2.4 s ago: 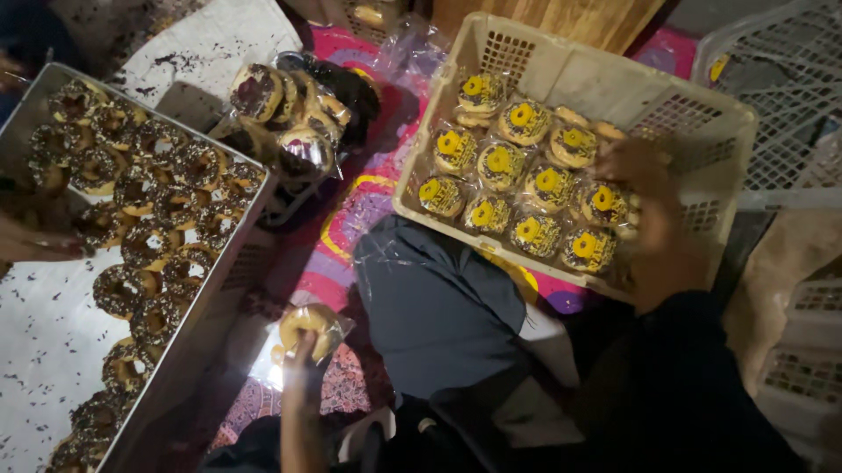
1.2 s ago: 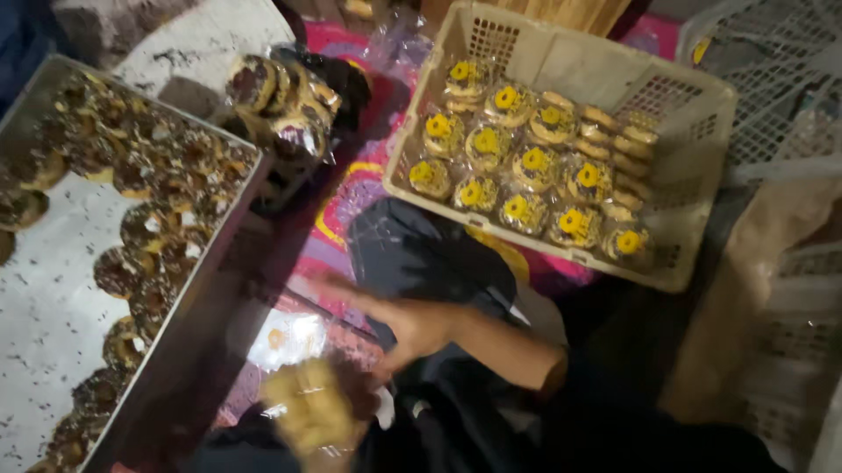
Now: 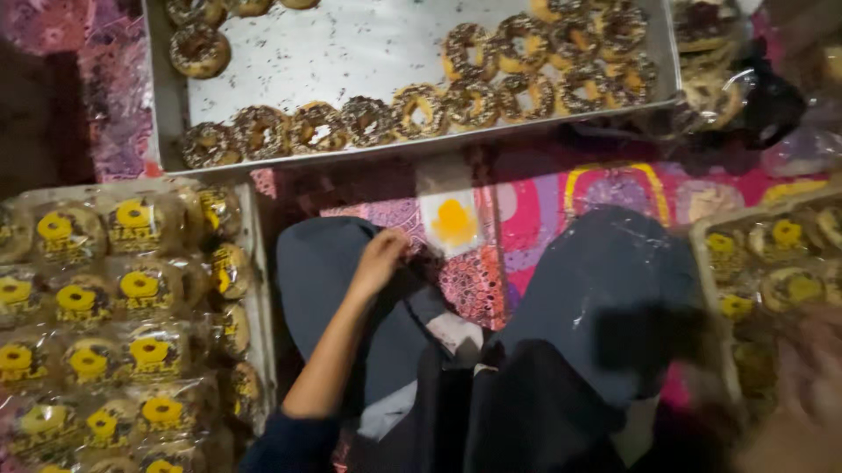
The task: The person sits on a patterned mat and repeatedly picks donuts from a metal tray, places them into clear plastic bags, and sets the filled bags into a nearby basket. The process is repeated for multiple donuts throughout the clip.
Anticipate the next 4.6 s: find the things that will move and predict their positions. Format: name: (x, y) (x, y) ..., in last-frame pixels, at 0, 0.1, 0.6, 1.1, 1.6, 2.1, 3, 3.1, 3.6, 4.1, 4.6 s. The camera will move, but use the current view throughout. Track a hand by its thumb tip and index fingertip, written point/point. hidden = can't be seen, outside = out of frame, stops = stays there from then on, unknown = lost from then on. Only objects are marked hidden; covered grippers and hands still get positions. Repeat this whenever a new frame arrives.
chocolate sprinkle donut: (261, 131) (261, 131) (261, 131) (261, 131) (261, 131) (266, 138) (450, 272) (469, 279) (485, 287) (509, 375) (492, 391)
clear plastic bag with yellow logo: hidden hidden (447, 234) (428, 209) (301, 241) (279, 253) (415, 225) (448, 231) (483, 276) (507, 355) (493, 385)
left hand: (406, 237)/(410, 241) (429, 241)/(414, 226) (445, 240)/(418, 202) (425, 217)/(384, 195) (287, 239)/(305, 223) (259, 248)/(279, 231) (425, 248)/(407, 203) (450, 257)/(447, 216) (488, 282)/(452, 239) (491, 319)/(507, 304) (509, 384)/(532, 368)
right hand: (741, 293)/(749, 285) (643, 251)/(647, 245) (426, 197)/(419, 182) (432, 202)/(435, 197) (304, 118)/(289, 87) (253, 108)/(273, 121) (475, 266)/(463, 229) (497, 275)/(483, 234) (526, 290)/(508, 279) (527, 340)/(510, 318) (515, 381)/(492, 333)

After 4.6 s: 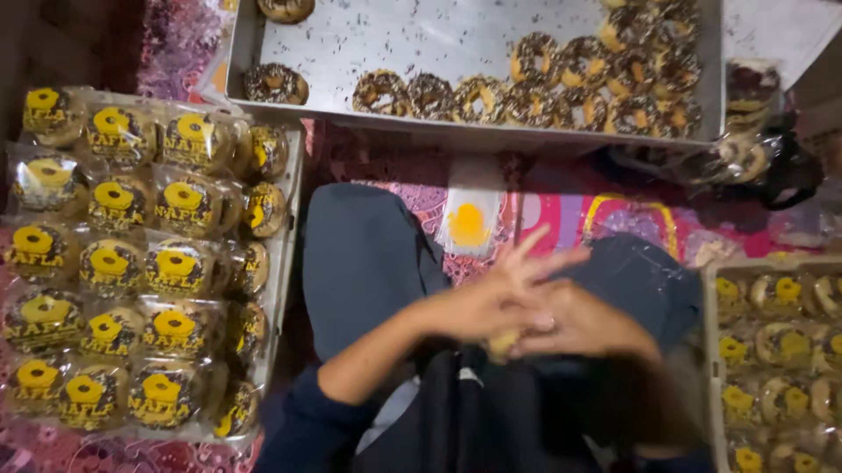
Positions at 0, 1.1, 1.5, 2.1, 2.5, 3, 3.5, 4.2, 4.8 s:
chocolate sprinkle donut: (503, 342) (362, 235) (438, 233) (551, 202) stops
clear plastic bag with yellow logo: (503, 339) (363, 236) (438, 233) (551, 202) stops
chocolate sprinkle donut: (275, 85) (275, 85) (275, 85) (275, 85) (275, 85) (275, 85) (275, 85) (459, 187) (526, 255)
clear plastic bag with yellow logo: hidden hidden hidden (470, 211) (470, 206) (448, 189) (346, 193) (426, 173) (523, 253)
left hand: (538, 319)/(559, 310) (339, 255)/(334, 256) (391, 253)/(380, 237) (450, 217)/(441, 193) (458, 222)/(445, 189) (455, 194)/(421, 166) (344, 188)/(357, 180) (427, 166)/(436, 151) (495, 220)/(479, 196)
right hand: (524, 338)/(508, 292) (392, 240)/(388, 243) (451, 226)/(455, 213) (465, 247)/(496, 199) (476, 214)/(482, 189) (450, 176)/(451, 173) (298, 105)/(250, 30) (462, 219)/(520, 141) (554, 244)/(544, 228)

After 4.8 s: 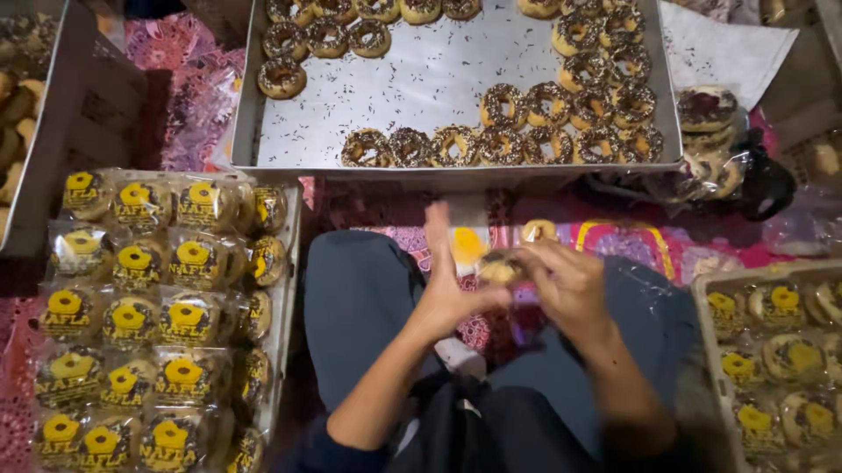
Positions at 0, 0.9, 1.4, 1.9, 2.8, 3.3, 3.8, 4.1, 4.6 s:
chocolate sprinkle donut: (500, 269) (472, 341) (348, 277) (508, 227) (558, 222) stops
clear plastic bag with yellow logo: (500, 269) (474, 335) (351, 281) (508, 228) (558, 222) stops
clear plastic bag with yellow logo: hidden hidden hidden (463, 225) (463, 225) (460, 231) (475, 212) (474, 248) (487, 265)
left hand: (474, 239)/(460, 219) (442, 286)/(469, 281) (337, 301)/(335, 303) (427, 285)/(415, 253) (456, 237)/(448, 217) (458, 245)/(445, 216) (441, 206)/(434, 187) (464, 219)/(483, 216) (462, 255)/(474, 239)
right hand: (529, 259)/(518, 245) (470, 319)/(470, 307) (382, 281)/(381, 277) (517, 230)/(519, 224) (453, 214)/(462, 207) (450, 212)/(452, 199) (491, 206)/(489, 200) (514, 247)/(518, 232) (471, 280)/(479, 272)

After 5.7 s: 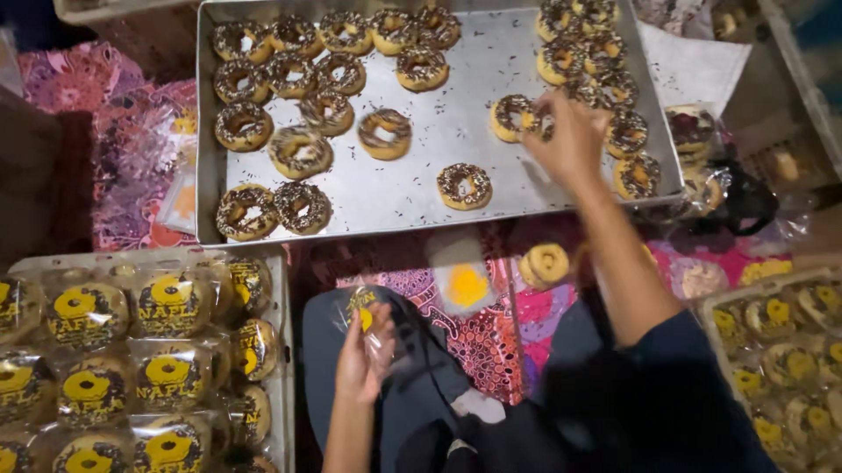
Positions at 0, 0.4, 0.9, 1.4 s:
clear plastic bag with yellow logo: (364, 319) (427, 264) (540, 366) (613, 471)
chocolate sprinkle donut: (517, 118) (537, 158) (536, 353) (556, 409)
left hand: (353, 312)/(376, 303) (412, 271)/(440, 254) (517, 327)/(513, 313) (531, 369)/(524, 349)
right hand: (511, 149)/(536, 101) (521, 193)/(589, 112) (553, 380)/(624, 313) (597, 390)/(589, 377)

